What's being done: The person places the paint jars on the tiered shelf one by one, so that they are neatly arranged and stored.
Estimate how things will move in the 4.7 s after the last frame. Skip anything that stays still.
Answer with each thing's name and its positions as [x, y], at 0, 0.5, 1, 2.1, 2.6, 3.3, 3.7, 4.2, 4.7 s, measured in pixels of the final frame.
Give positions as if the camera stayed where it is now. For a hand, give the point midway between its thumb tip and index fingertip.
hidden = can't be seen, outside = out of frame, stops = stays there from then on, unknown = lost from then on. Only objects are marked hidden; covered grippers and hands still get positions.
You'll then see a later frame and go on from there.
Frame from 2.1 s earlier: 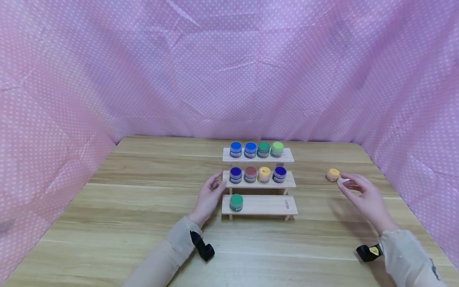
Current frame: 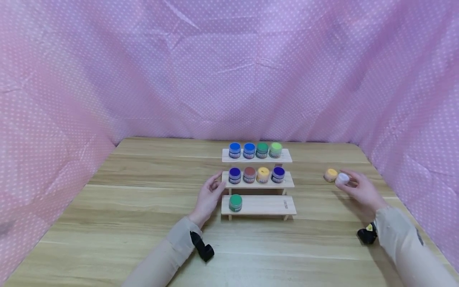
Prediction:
white paint jar: [342, 179] [342, 179] [342, 180] [337, 179] [322, 182] [307, 188] [298, 193] [282, 199] [264, 199]
right hand: [341, 179] [340, 177] [340, 178] [338, 177] [325, 181] [309, 188] [298, 192] [280, 199] [260, 199]

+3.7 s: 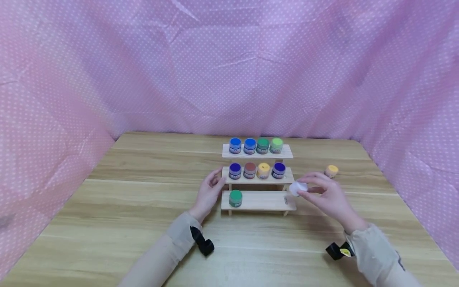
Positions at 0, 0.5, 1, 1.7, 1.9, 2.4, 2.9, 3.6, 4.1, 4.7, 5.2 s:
white paint jar: [298, 189] [282, 195] [265, 195] [252, 197] [252, 197] stops
right hand: [299, 189] [280, 195] [260, 195] [246, 198] [246, 199] [244, 199] [244, 201] [247, 198] [246, 200] stops

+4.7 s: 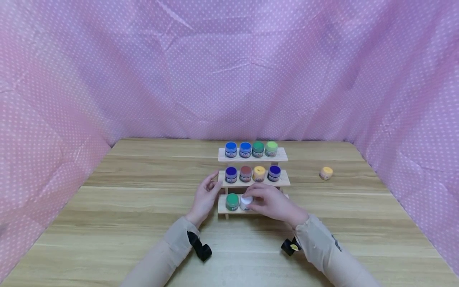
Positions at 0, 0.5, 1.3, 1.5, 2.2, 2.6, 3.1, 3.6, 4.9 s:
right hand: [243, 206] [240, 205] [241, 207] [241, 208] [242, 208] [241, 207] [242, 205] [252, 204] [287, 198]

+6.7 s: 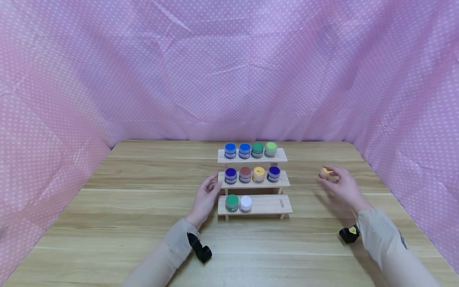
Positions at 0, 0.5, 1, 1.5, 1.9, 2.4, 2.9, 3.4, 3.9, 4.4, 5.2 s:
yellow-orange paint jar: [326, 173] [326, 173] [326, 173] [326, 173] [325, 172] [326, 171] [325, 171] [329, 168] [333, 167] [327, 172] [317, 181]
right hand: [323, 174] [323, 170] [323, 167] [323, 168] [321, 169] [322, 170] [322, 169] [325, 166] [328, 165] [324, 170] [313, 179]

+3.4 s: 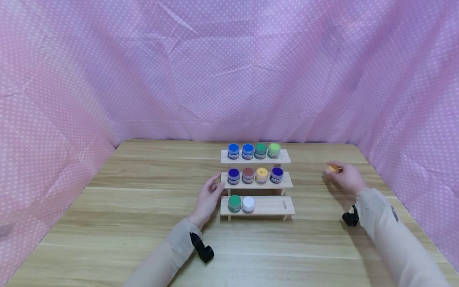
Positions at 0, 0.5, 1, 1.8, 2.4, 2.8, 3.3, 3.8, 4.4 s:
yellow-orange paint jar: [333, 170] [336, 169] [331, 174] [320, 182] [312, 186] [300, 187] [283, 192] [271, 196] [265, 202]
right hand: [328, 168] [331, 167] [327, 172] [316, 181] [308, 187] [297, 188] [279, 194] [267, 199] [262, 206]

